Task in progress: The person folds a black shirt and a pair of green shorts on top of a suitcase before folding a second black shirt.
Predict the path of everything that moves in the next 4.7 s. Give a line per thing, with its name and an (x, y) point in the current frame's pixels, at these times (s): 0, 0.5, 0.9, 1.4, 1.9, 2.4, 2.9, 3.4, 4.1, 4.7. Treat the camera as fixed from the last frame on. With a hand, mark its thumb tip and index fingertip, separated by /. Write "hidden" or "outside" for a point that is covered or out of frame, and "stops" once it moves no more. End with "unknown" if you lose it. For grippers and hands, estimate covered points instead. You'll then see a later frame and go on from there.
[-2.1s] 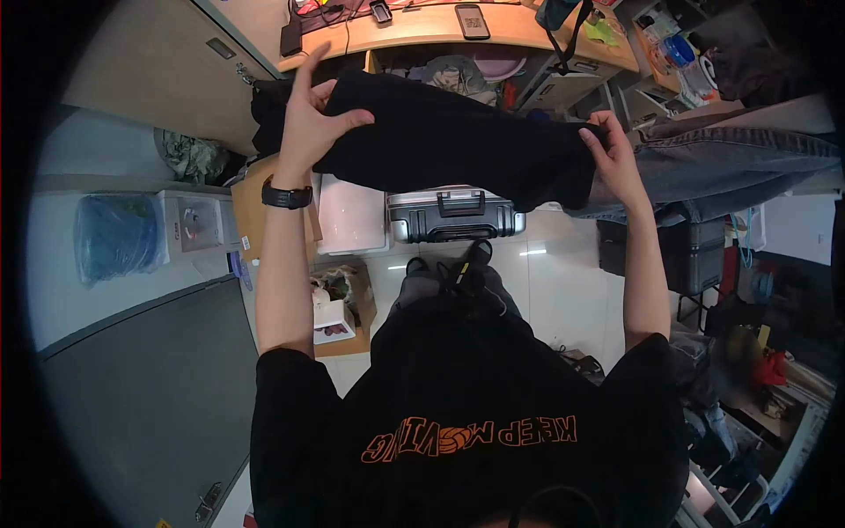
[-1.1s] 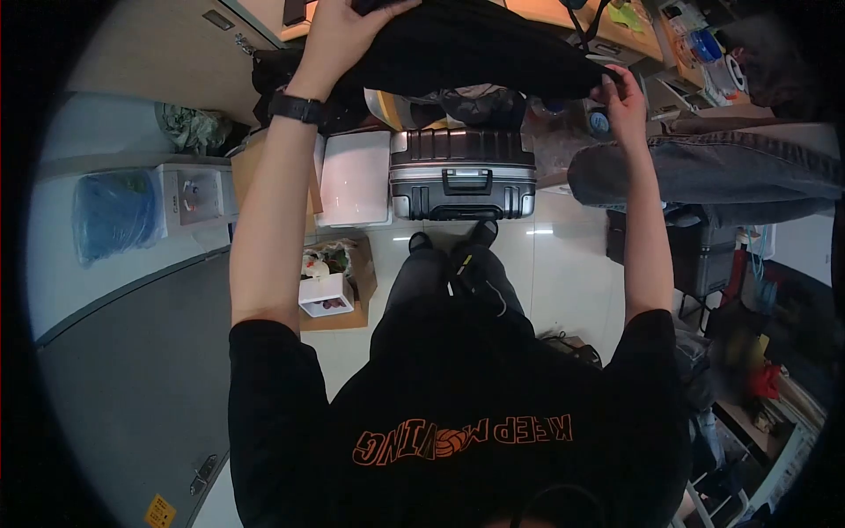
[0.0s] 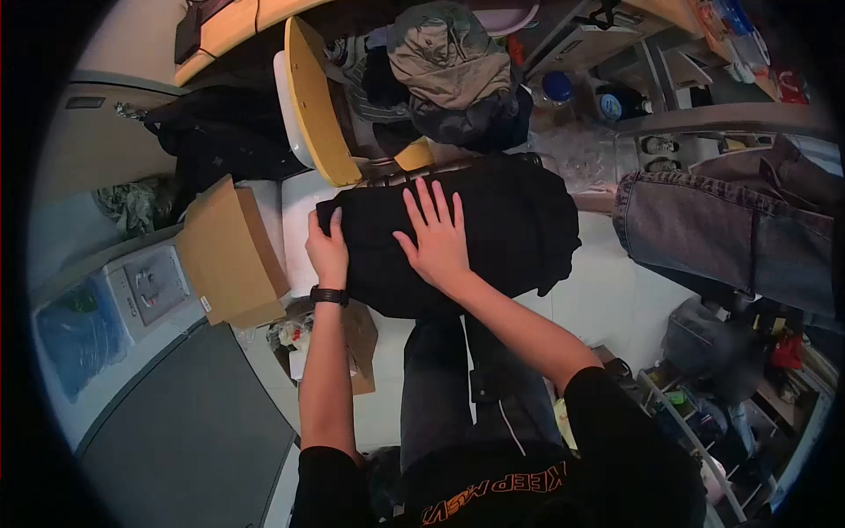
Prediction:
black shirt: (452, 238) (437, 239) (414, 240) (471, 231) (483, 228) (489, 225) (490, 228) (485, 235) (464, 260) (469, 252)
left hand: (337, 209)/(325, 209) (306, 221)/(290, 221) (274, 242)/(258, 235) (535, 243)/(500, 207) (491, 319)/(491, 261) (460, 310)/(489, 262) (433, 310)/(472, 285) (422, 310)/(439, 301) (425, 329)/(421, 317) (414, 242)/(395, 224)
right hand: (402, 230)/(409, 188) (488, 203)/(490, 164) (414, 235)/(418, 188) (552, 237)/(514, 230) (522, 257)/(528, 236) (539, 256)/(559, 227) (541, 267)/(573, 230) (523, 287)/(518, 278) (504, 311)/(523, 293) (511, 263)/(547, 221)

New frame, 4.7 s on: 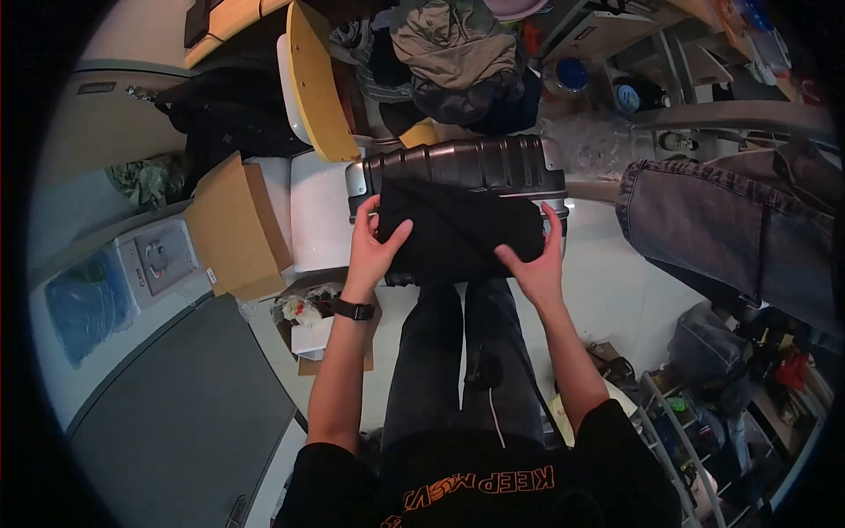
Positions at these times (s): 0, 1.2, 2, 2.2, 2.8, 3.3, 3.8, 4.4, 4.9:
black shirt: (458, 231) (463, 230) (466, 235) (460, 231) (448, 228) (457, 227) (446, 224) (429, 205) (428, 204)
left hand: (404, 219)/(388, 201) (391, 213)/(385, 204) (398, 214)/(384, 206) (395, 212)/(383, 207) (375, 194)/(367, 185) (444, 281)/(449, 227) (365, 194)/(350, 182) (427, 207)/(400, 168) (427, 201)/(402, 164)
right hand: (499, 245)/(542, 204) (541, 210)/(542, 211) (543, 185)/(544, 183) (525, 178)/(528, 176) (516, 177)/(524, 159) (494, 268)/(485, 222) (530, 203)/(547, 172) (463, 214)/(457, 179) (481, 181)/(495, 146)

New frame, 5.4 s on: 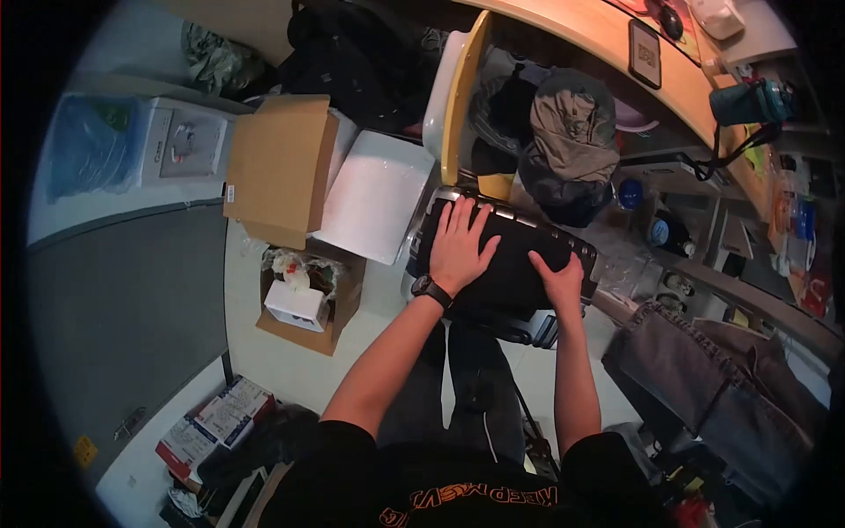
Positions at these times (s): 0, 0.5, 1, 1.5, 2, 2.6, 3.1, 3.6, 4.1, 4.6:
black shirt: (502, 260) (472, 264) (471, 269) (472, 269) (450, 259) (461, 254) (460, 253) (464, 255) (463, 254) (481, 245)
left hand: (496, 237)/(486, 204) (431, 265)/(387, 263) (437, 288)/(407, 280) (438, 292)/(416, 288) (437, 313)/(398, 307) (479, 265)/(471, 227) (481, 265)/(453, 227) (471, 258)/(436, 224) (473, 259)/(442, 224) (478, 244)/(441, 216)
right hand: (531, 258)/(565, 250) (508, 237)/(536, 215) (505, 249)/(525, 219) (510, 242)/(531, 221) (468, 230)/(480, 187) (497, 210)/(512, 186) (472, 243)/(495, 194) (472, 242)/(494, 207) (478, 235)/(496, 210) (515, 222)/(530, 190)

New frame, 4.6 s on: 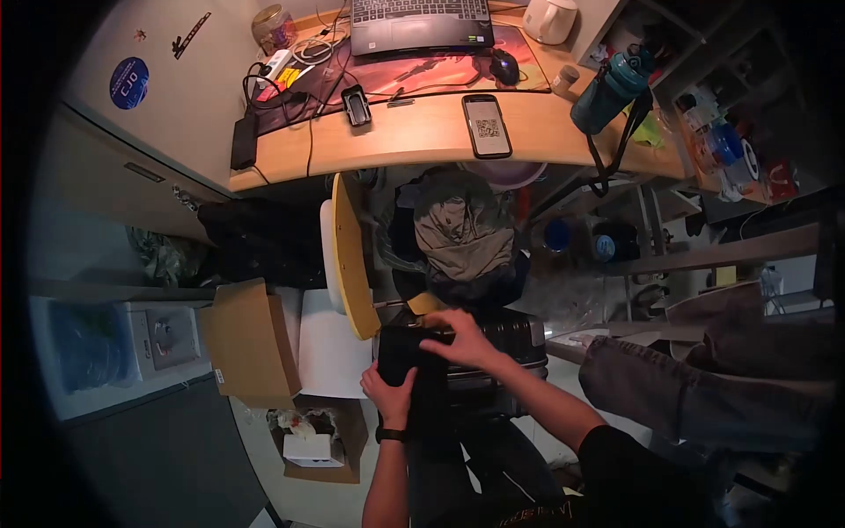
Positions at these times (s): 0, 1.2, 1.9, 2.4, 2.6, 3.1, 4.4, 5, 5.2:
black shirt: (412, 374) (459, 114) stops
green shorts: (462, 228) (462, 228) (462, 228) (462, 228) (460, 233) (508, 244) outside outside outside
smartphone showing a QR code: (486, 125) (547, 122) stops
left hand: (413, 370)/(376, 360) (445, 110)/(436, 85) (484, 170)/(489, 123) (459, 216)/(465, 189) (455, 259)/(451, 235) (480, 245)/(482, 213) outside outside outside
right hand: (426, 349)/(429, 317) (540, 140)/(579, 122) (538, 142)/(576, 122) (493, 213)/(514, 192) (472, 223)/(487, 210) (539, 283)/(524, 252) outside outside outside

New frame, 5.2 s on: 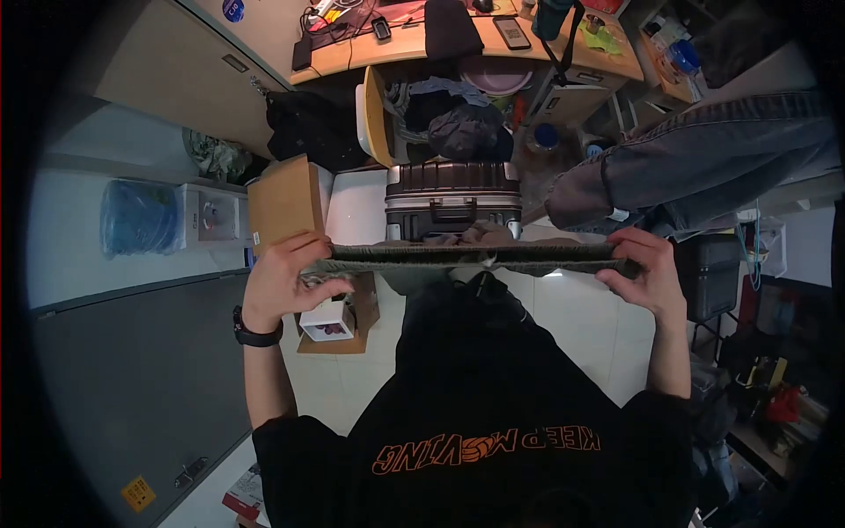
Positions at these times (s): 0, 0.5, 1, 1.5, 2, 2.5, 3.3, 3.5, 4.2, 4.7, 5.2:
green shorts: (469, 255) (471, 300) (438, 289) (412, 296) (431, 195) (434, 179) (432, 178) (446, 167) (449, 137) (413, 108) (437, 173)
left hand: (345, 281)/(324, 260) (384, 322)/(372, 319) (364, 298)/(383, 277) (347, 317)/(344, 315) (378, 159)/(371, 149) (422, 191)/(414, 171) (427, 208)/(415, 184) (428, 181)/(419, 164) (405, 153)/(397, 144) (330, 69)/(333, 51) (388, 263)/(399, 248)
right hand: (599, 270)/(619, 260) (587, 298)/(602, 295) (564, 295)/(554, 290) (581, 267)/(607, 265) (516, 150)/(526, 140) (479, 184)/(483, 163) (502, 193)/(514, 174) (506, 159)/(526, 151) (521, 142)/(525, 137) (568, 57)/(572, 46) (542, 236)/(541, 227)

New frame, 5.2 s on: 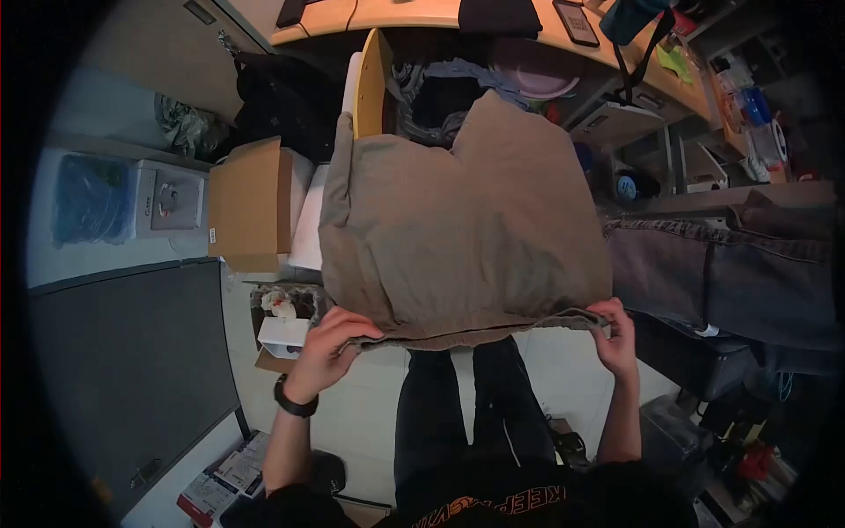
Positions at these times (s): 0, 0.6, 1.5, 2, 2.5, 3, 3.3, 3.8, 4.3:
green shorts: (465, 238) (473, 222) (495, 211) (487, 211) (491, 224) (491, 223) (491, 218) (492, 220) (493, 226)
left hand: (357, 348)/(375, 333) (442, 248)/(463, 250) (470, 244)/(497, 233) (487, 261)/(510, 250) (482, 311)/(511, 300) (480, 309)/(505, 295) (481, 307)/(507, 295) (474, 312)/(502, 297) (461, 309)/(486, 290)
right hand: (588, 325)/(591, 314) (540, 237)/(541, 230) (527, 236)/(538, 224) (509, 304)/(509, 302) (516, 304)/(518, 300) (489, 306)/(494, 288) (494, 305)/(495, 294) (473, 306)/(485, 286) (533, 317)/(533, 323)

